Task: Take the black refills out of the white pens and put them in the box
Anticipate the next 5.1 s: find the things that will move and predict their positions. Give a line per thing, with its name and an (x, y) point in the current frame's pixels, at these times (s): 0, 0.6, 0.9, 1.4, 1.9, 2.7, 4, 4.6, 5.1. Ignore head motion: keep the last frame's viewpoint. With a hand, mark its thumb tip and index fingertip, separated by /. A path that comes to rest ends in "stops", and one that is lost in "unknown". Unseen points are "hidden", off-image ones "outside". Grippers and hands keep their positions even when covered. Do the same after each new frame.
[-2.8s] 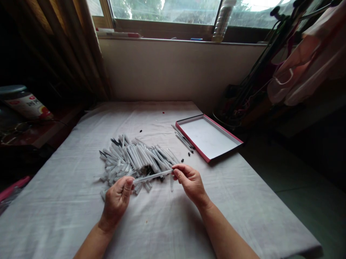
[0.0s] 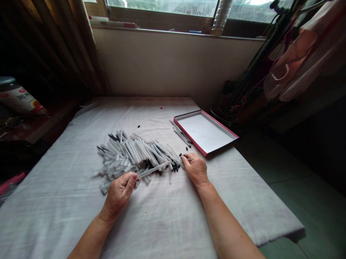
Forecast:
white translucent pen: (151, 170) (153, 171) (154, 172) (133, 160) (146, 167) (159, 173) hidden hidden hidden
white translucent pen: (182, 138) (182, 138) (182, 138) (182, 138) (182, 138) (182, 138) (182, 135) (150, 168) (154, 172)
thin black pen refill: hidden hidden hidden (178, 145) (167, 151) hidden hidden hidden hidden
left hand: (137, 175)/(135, 187) (137, 177)/(136, 187) (138, 177)/(137, 187) (119, 170)/(119, 171) (132, 175)/(132, 175) (143, 180)/(136, 194) (125, 170)/(129, 164) (133, 174)/(134, 166) (139, 182)/(139, 184)
right hand: (183, 157)/(181, 157) (176, 162)/(173, 161) (171, 166)/(170, 166) (193, 150)/(193, 150) (176, 161)/(174, 159) (174, 162)/(173, 171) (188, 144)/(189, 145) (169, 164)/(169, 169) (172, 163)/(169, 162)

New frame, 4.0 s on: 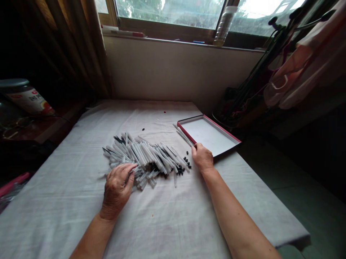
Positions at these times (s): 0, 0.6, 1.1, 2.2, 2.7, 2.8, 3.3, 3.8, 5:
white translucent pen: (186, 139) (157, 170) (161, 175) (160, 171) (160, 172) (159, 171) (151, 168) (158, 173) (145, 166)
left hand: (133, 172)/(136, 166) (141, 176)/(141, 168) (147, 184)/(145, 186) (143, 176)/(142, 182) (142, 177)/(142, 181) (144, 178)/(143, 174) (134, 174)/(133, 185) (140, 176)/(139, 187) (128, 171)/(128, 177)
right hand: (193, 148)/(193, 148) (176, 167)/(176, 172) (179, 166)/(176, 165) (179, 164)/(177, 167) (179, 165)/(177, 167) (179, 164)/(177, 167) (192, 159)/(190, 157) (193, 163)/(190, 163) (185, 161)/(184, 160)

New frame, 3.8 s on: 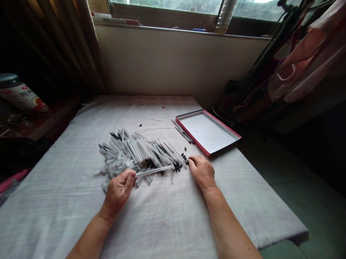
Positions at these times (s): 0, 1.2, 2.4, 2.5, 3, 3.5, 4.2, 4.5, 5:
white translucent pen: (154, 170) (141, 163) (170, 158) (178, 146) hidden hidden hidden hidden hidden
white translucent pen: (183, 135) (183, 135) (183, 135) (183, 135) (183, 135) (181, 136) (157, 165) (159, 173) (163, 168)
left hand: (135, 173)/(134, 184) (122, 168)/(123, 174) (119, 165)/(113, 180) (112, 159)/(112, 170) (127, 169)/(127, 162) (128, 169)/(130, 164) (143, 176)/(139, 160) (145, 181)/(145, 178) (148, 172)/(145, 187)
right hand: (190, 160)/(188, 160) (182, 157)/(181, 157) (184, 162)/(179, 162) (191, 154)/(187, 153) (177, 153)/(177, 151) (186, 142)/(188, 143) (178, 161)/(177, 162) (174, 163)/(174, 168) (178, 161)/(175, 160)

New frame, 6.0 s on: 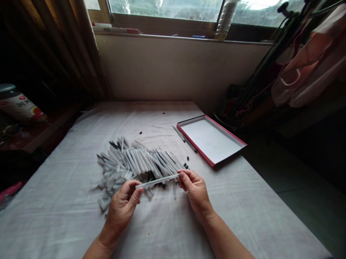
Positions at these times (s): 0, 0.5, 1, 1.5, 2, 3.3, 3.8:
white translucent pen: (157, 181) (157, 181) (153, 183) (154, 186) (156, 181) (146, 179) (159, 191)
left hand: (141, 188)/(139, 188) (139, 187)/(139, 190) (141, 188)/(141, 189) (141, 192)/(133, 210) (142, 190)/(145, 198) (137, 186)/(136, 185) (147, 196)/(148, 199)
right hand: (180, 172)/(177, 173) (178, 174)/(175, 174) (176, 177)/(174, 175) (177, 178)/(175, 175) (194, 167)/(192, 167) (178, 172)/(177, 167) (169, 181)/(169, 186)

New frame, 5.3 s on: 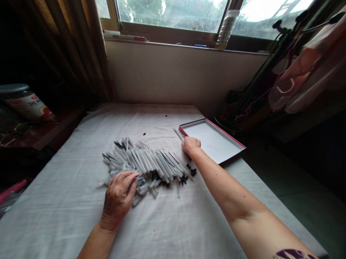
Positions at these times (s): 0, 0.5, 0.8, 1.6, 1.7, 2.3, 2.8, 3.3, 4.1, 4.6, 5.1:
white translucent pen: (180, 136) (161, 153) (157, 182) (164, 181) (161, 182) (161, 182) (162, 180) (165, 182) (162, 181) (165, 182) (142, 168)
left hand: (135, 180)/(138, 175) (137, 182)/(133, 169) (141, 185)/(140, 173) (146, 185)/(144, 184) (148, 187)/(145, 182) (147, 188)/(145, 184) (145, 187)/(144, 186) (147, 185)/(144, 195) (149, 187)/(147, 196) (150, 188)/(148, 196) (130, 178)/(125, 178)
right hand: (183, 144)/(186, 143) (178, 163)/(178, 165) (175, 180)/(175, 184) (180, 173)/(178, 178) (181, 172)/(180, 179) (180, 174)/(178, 178) (181, 174)/(179, 174) (182, 175)/(181, 173) (192, 169)/(190, 169) (182, 174)/(180, 174) (189, 166)/(188, 167)

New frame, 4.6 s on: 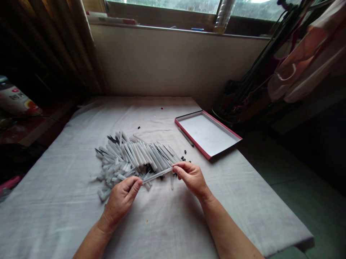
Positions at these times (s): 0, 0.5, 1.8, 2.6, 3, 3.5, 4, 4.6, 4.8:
white translucent pen: (155, 176) (132, 161) (170, 153) hidden hidden hidden hidden hidden hidden
white translucent pen: (186, 137) (186, 137) (186, 137) (184, 137) (176, 136) (152, 178) (157, 176) stops
left hand: (142, 181)/(141, 189) (121, 172)/(118, 172) (125, 173)/(125, 168) (126, 174)/(129, 168) (130, 176)/(133, 169) (138, 183)/(137, 174) (141, 185)/(140, 180) (138, 182)/(140, 184) (139, 182)/(138, 175)
right hand: (174, 166)/(173, 167) (182, 159)/(182, 159) (182, 159)/(180, 159) (189, 146)/(192, 146) (186, 148)/(186, 147) (174, 165)/(173, 172) (177, 165)/(174, 167) stops

